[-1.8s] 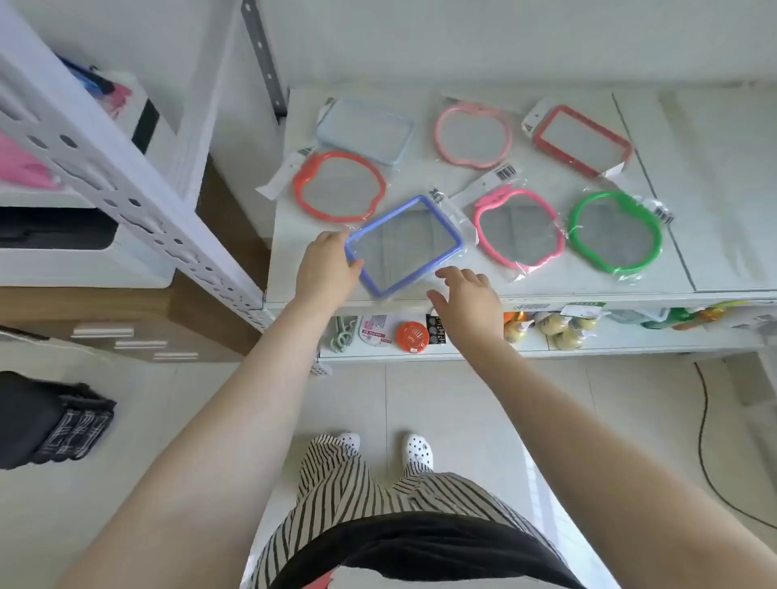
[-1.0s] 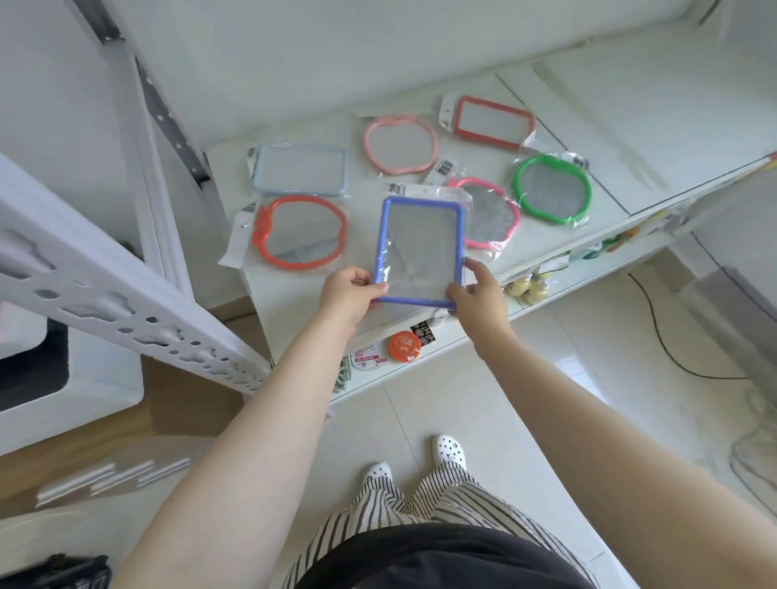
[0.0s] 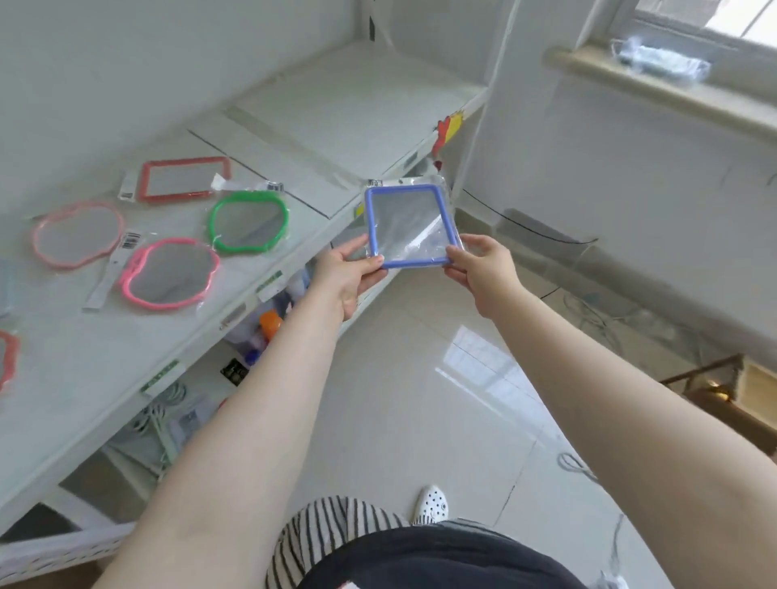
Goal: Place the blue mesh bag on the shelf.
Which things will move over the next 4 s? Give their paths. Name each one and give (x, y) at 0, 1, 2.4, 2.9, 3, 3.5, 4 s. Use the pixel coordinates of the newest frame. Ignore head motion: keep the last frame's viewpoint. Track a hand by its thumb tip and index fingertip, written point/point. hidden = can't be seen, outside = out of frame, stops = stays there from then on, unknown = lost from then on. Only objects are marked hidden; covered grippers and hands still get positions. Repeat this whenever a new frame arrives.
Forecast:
blue-framed rectangular mirror in plastic bag: (410, 225) (518, 129) (422, 62) (393, 53) (388, 58) (374, 72) (376, 70)
left hand: (384, 263)/(370, 237) (505, 140)/(493, 125) (440, 62)/(420, 61) (417, 53)/(398, 53) (412, 57)/(394, 56) (395, 74)/(380, 72) (395, 69)/(376, 69)
right hand: (448, 248)/(456, 241) (556, 141)/(556, 136) (465, 48)/(460, 48) (434, 45)/(427, 41) (427, 50)/(421, 46) (411, 66)/(405, 60) (416, 59)/(415, 53)

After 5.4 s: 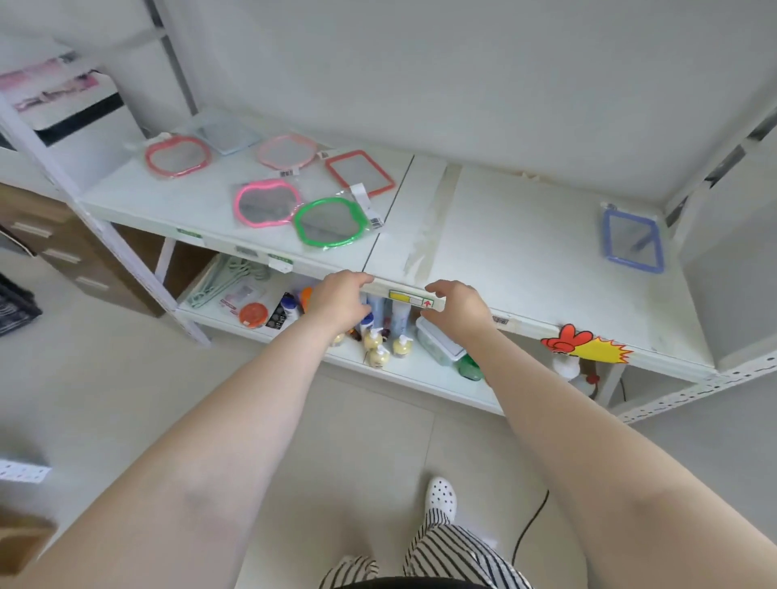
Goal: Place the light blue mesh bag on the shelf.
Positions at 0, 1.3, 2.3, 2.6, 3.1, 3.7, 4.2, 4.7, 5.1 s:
light blue rectangular mirror in plastic bag: (226, 135) (226, 135) (226, 135) (226, 135) (226, 135) (228, 136) (209, 89) (187, 121) (164, 147)
left hand: (362, 304)/(371, 274) (216, 184)/(237, 167) (168, 132)/(181, 121) (162, 118)/(174, 107) (173, 130)/(183, 119) (202, 130)/(198, 128) (174, 89)/(178, 75) (149, 96)/(155, 86) (113, 155)/(139, 143)
right hand: (427, 307)/(426, 286) (276, 195)/(291, 183) (210, 139)/(223, 132) (196, 128)/(215, 123) (195, 138)/(216, 134) (224, 143)/(241, 151) (202, 107)/(224, 108) (189, 130)/(198, 138) (157, 173)/(163, 171)

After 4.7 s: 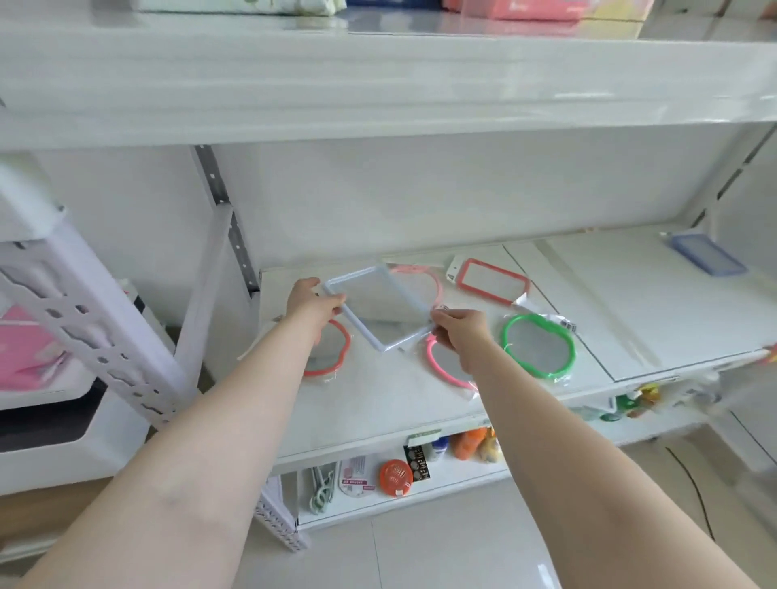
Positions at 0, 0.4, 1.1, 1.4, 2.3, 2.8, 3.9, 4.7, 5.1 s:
light blue rectangular mirror in plastic bag: (380, 306) (408, 351) (615, 489) outside outside outside (695, 244) (668, 261) (660, 263)
left hand: (345, 297)/(322, 281) (387, 394)/(380, 360) (577, 539)/(568, 464) outside/(747, 543) outside outside (716, 261)/(693, 250) (679, 279)/(689, 277) (691, 277)/(659, 265)
right hand: (433, 320)/(431, 323) (452, 388)/(448, 382) (671, 584)/(671, 568) outside outside outside (745, 260)/(736, 254) (716, 271)/(705, 270) (721, 268)/(722, 264)

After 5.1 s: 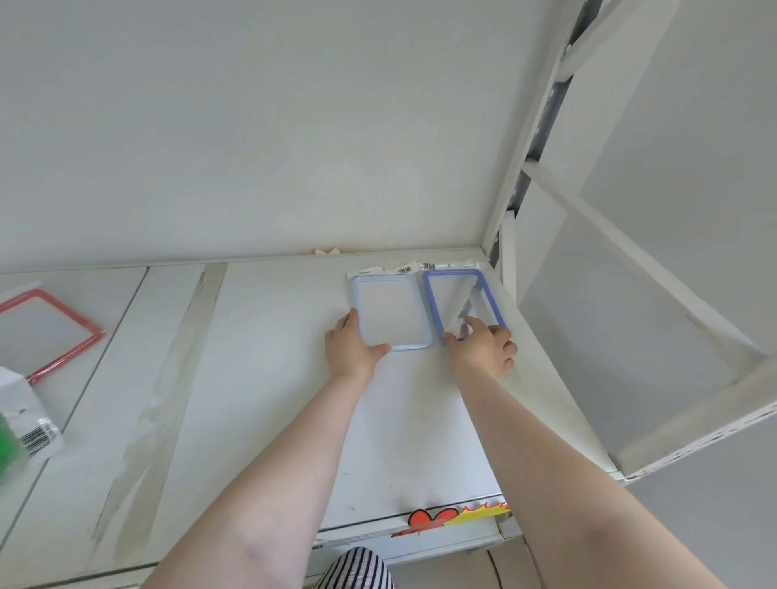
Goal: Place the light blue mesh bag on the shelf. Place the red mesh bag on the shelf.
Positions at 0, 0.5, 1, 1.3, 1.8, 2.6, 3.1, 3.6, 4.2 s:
left hand: (390, 346)/(357, 319) (384, 339)/(353, 308) (296, 427)/(296, 380) (145, 551)/(170, 481) outside outside outside outside outside
right hand: (450, 332)/(465, 323) (449, 332)/(463, 319) (365, 410)/(361, 378) (235, 517)/(239, 470) outside outside outside outside (37, 352)/(86, 326)

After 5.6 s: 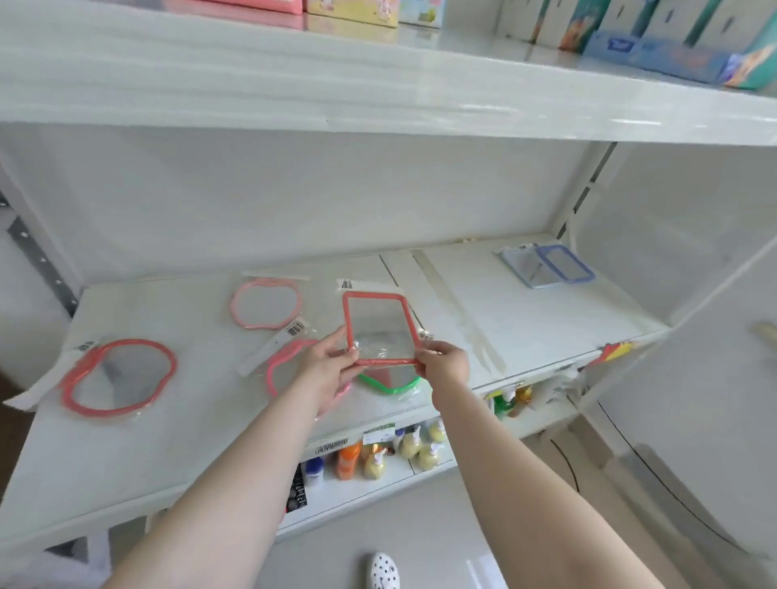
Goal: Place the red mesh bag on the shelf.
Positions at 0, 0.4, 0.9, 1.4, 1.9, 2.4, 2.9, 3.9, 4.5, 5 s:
red-framed rectangular mirror in plastic bag: (381, 328) (477, 390) (651, 472) (745, 503) (750, 427) (682, 352) (607, 306) (500, 274) stops
left hand: (359, 357)/(348, 328) (447, 422)/(440, 385) (618, 501)/(607, 455) (720, 536)/(699, 487) (724, 446)/(710, 414) (670, 371)/(654, 348) (616, 329)/(589, 310) (499, 291)/(486, 285) (514, 296)/(495, 282) (510, 295)/(495, 274)
right hand: (419, 357)/(417, 350) (515, 435)/(519, 423) (696, 542)/(695, 522) outside outside (718, 389)/(724, 376) (646, 324)/(640, 319) (532, 279)/(528, 275) stops

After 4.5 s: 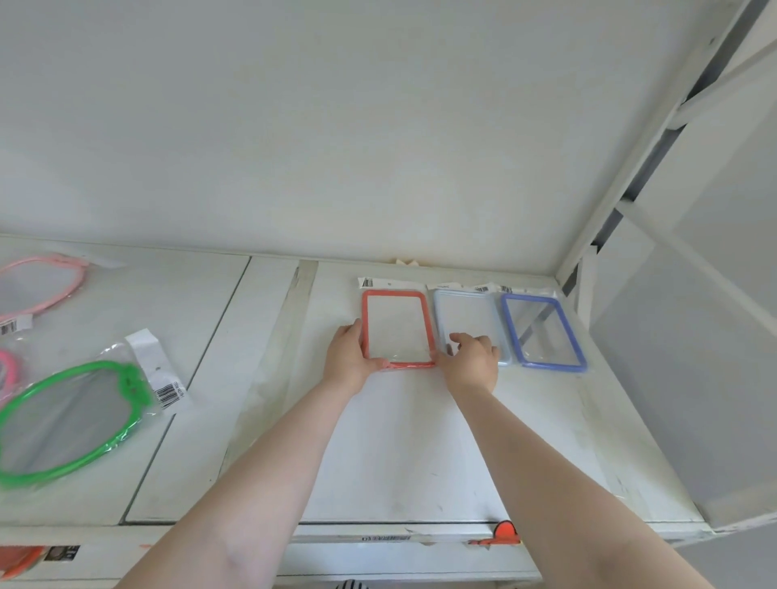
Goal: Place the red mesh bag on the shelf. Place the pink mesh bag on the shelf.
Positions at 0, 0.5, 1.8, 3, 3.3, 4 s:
left hand: (387, 366)/(372, 333) (387, 362)/(379, 321) (202, 555)/(236, 485) outside outside outside
right hand: (436, 349)/(453, 337) (434, 348)/(448, 334) (308, 542)/(303, 493) outside outside outside

